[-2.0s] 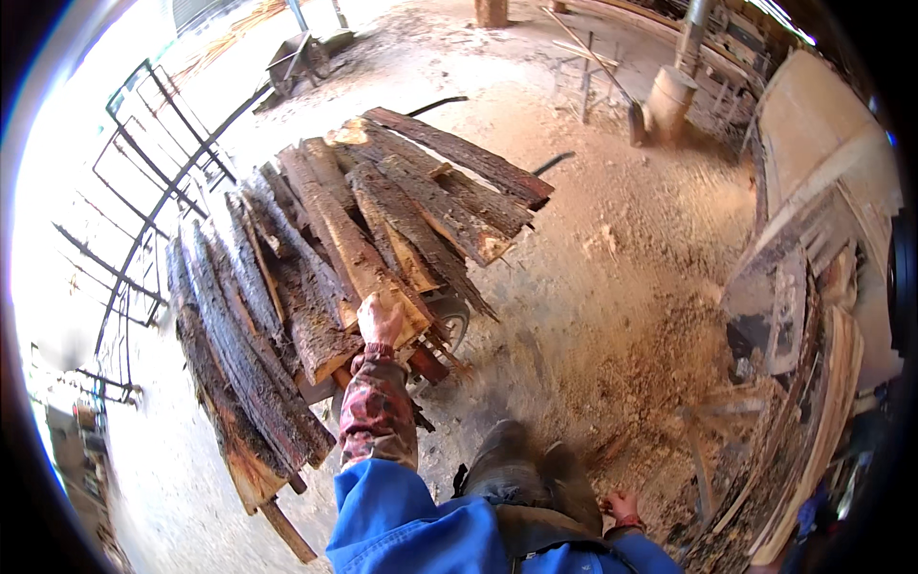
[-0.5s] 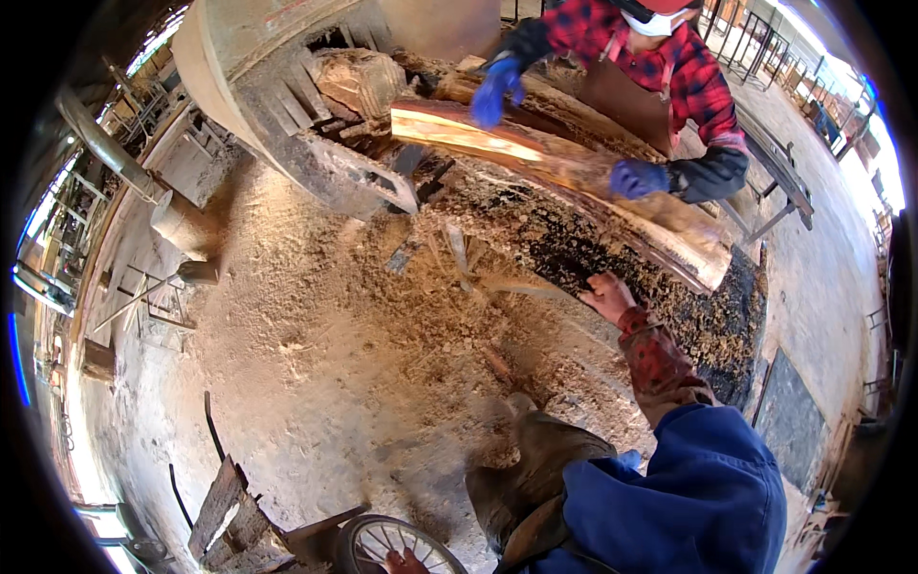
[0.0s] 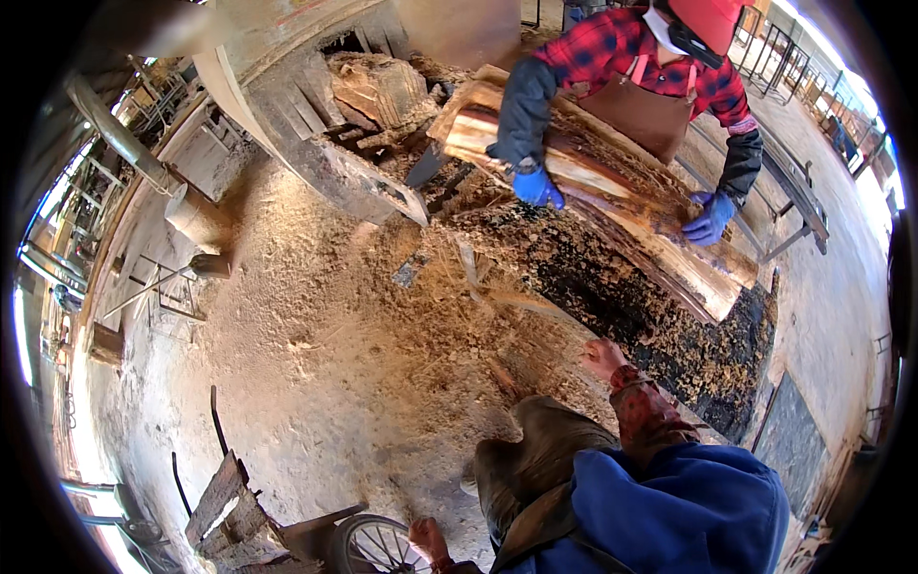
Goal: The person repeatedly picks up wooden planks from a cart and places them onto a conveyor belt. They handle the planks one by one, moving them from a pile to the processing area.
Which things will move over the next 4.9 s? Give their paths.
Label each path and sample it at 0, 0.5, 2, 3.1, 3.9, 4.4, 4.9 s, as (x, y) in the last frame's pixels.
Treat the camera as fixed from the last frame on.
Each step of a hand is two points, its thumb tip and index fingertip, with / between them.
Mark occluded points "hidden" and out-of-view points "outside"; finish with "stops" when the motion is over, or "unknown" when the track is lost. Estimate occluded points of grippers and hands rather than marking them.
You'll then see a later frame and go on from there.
left hand: (429, 523)/(428, 524) (475, 543)/(477, 547) (423, 487)/(428, 489) (419, 481)/(424, 485) (419, 480)/(424, 482) stops
right hand: (580, 357)/(585, 345) (576, 337)/(582, 323) (553, 333)/(575, 320) (558, 335)/(579, 323) (551, 335)/(574, 322) stops

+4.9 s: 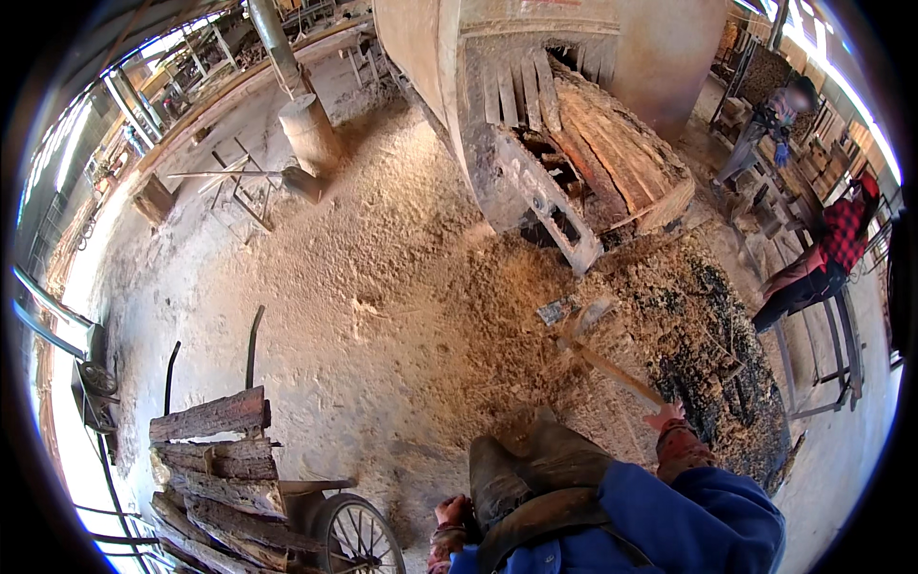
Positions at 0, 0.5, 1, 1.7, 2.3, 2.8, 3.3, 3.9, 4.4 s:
flat reddish-brown bark slab: (590, 169) (590, 169) (590, 169) (590, 169) (590, 169) (541, 96) (534, 100) (534, 105) (527, 119)
left hand: (462, 496)/(465, 498) (459, 498)/(461, 500) (451, 505)/(455, 506) (448, 495)/(452, 497) (461, 457)/(464, 460) (469, 463)/(473, 467) (478, 457)/(482, 462) (484, 446)/(488, 449) (477, 461)/(482, 464)
right hand: (644, 420)/(665, 411) (622, 419)/(637, 407) (591, 410)/(600, 398) (579, 317)/(585, 307) (566, 184)/(574, 171) (560, 167)/(568, 149) (564, 161)/(565, 162) (567, 167)/(573, 165) (555, 180)/(560, 175)

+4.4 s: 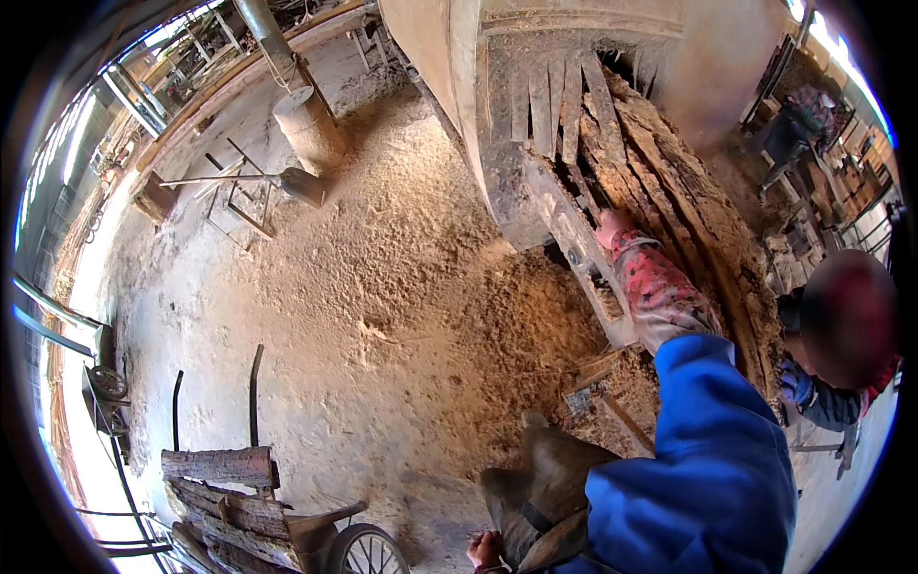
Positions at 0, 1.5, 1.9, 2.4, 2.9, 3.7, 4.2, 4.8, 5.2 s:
flat reddish-brown bark slab: (597, 215) (541, 489) (480, 561) outside outside outside outside outside outside
left hand: (487, 530)/(491, 531) (504, 538)/(507, 534) (514, 566)/(512, 551) outside outside outside outside outside outside
right hand: (600, 230)/(606, 222) (598, 534)/(608, 525) outside/(597, 565) outside outside outside outside outside outside

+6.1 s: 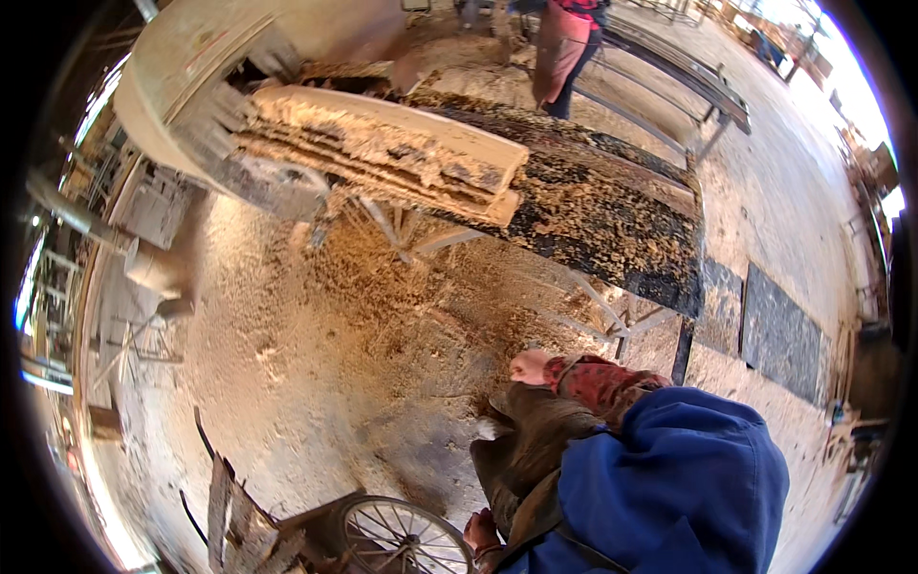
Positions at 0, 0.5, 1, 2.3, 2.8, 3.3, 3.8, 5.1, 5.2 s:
long sawdust-covered bark slab: (595, 158) (595, 158) (595, 158) (620, 180) (600, 176) (601, 175) (574, 171) (513, 295) (517, 309)
left hand: (484, 514)/(488, 519) (460, 491)/(464, 491) (497, 456)/(503, 459) (514, 454)/(514, 455) (525, 445)/(525, 447) (532, 428)/(533, 430) (533, 415)/(535, 418) (522, 385)/(519, 398) (526, 408)/(523, 421)
right hand: (514, 379)/(518, 375) (597, 355)/(600, 354) (655, 225)/(661, 216) (684, 243)/(690, 228) (679, 244)/(687, 219) (677, 248)/(687, 227) (665, 276)/(676, 249) (554, 315)/(553, 317) (544, 304)/(543, 307)

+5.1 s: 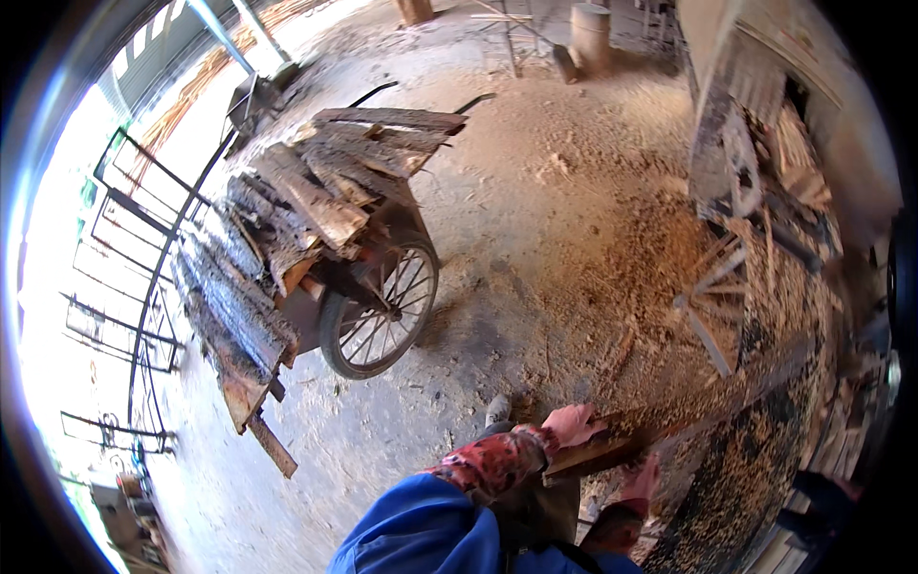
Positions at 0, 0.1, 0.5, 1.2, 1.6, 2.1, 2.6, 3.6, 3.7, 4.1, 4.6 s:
long sawdust-covered bark slab: (681, 412) (668, 415) (605, 398) (525, 236) (402, 213) (254, 289) (204, 333) (213, 333) (213, 338) (214, 341) (211, 330)
left hand: (603, 427)/(584, 424) (583, 431)/(564, 429) (531, 409)/(513, 413) (454, 355)/(448, 356) (404, 365)/(401, 363) (300, 404)/(297, 405) (242, 408)/(245, 413) (224, 384)/(233, 396) (224, 385)/(232, 396) (225, 393)/(226, 408) (238, 401)/(228, 402)
right hand: (656, 453)/(650, 451) (669, 442)/(662, 441) (648, 405)/(656, 416) (555, 263)/(563, 271) (508, 267)/(507, 273) (526, 328)/(527, 332) (537, 350)/(540, 352) (540, 372)/(543, 375) (537, 375)/(540, 378) (539, 381)/(543, 385) (528, 396)/(532, 402)

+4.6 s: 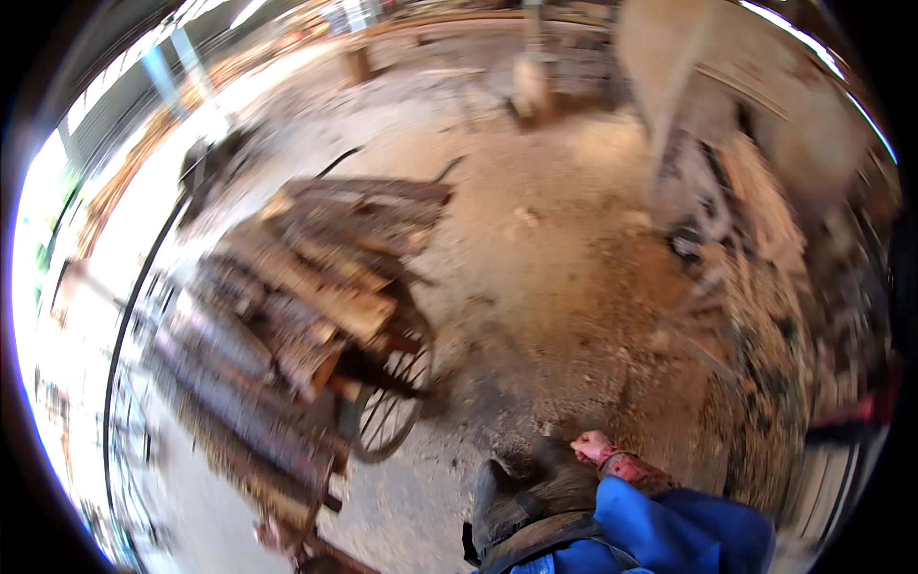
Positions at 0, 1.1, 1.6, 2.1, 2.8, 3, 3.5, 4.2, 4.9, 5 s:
narrow orange-brown wood offcut: hidden (742, 209) (742, 209) (742, 209) (736, 186) (734, 186) (722, 164) (713, 175) (720, 177) (729, 179)
left hand: (273, 512)/(262, 515) (505, 437)/(504, 439) (513, 444)/(512, 452) (547, 334)/(546, 340) (558, 335)/(560, 346) (565, 334)/(567, 343) (574, 332)/(575, 337) (564, 335)/(564, 346) stops
right hand: (574, 444)/(578, 448) (647, 422)/(648, 429) (667, 371)/(669, 377) (697, 315)/(698, 321) (734, 220)/(740, 217) (738, 217)/(738, 220) (725, 195)/(729, 198) (726, 209)/(729, 212) (726, 214)/(729, 213) (728, 220)/(734, 213)

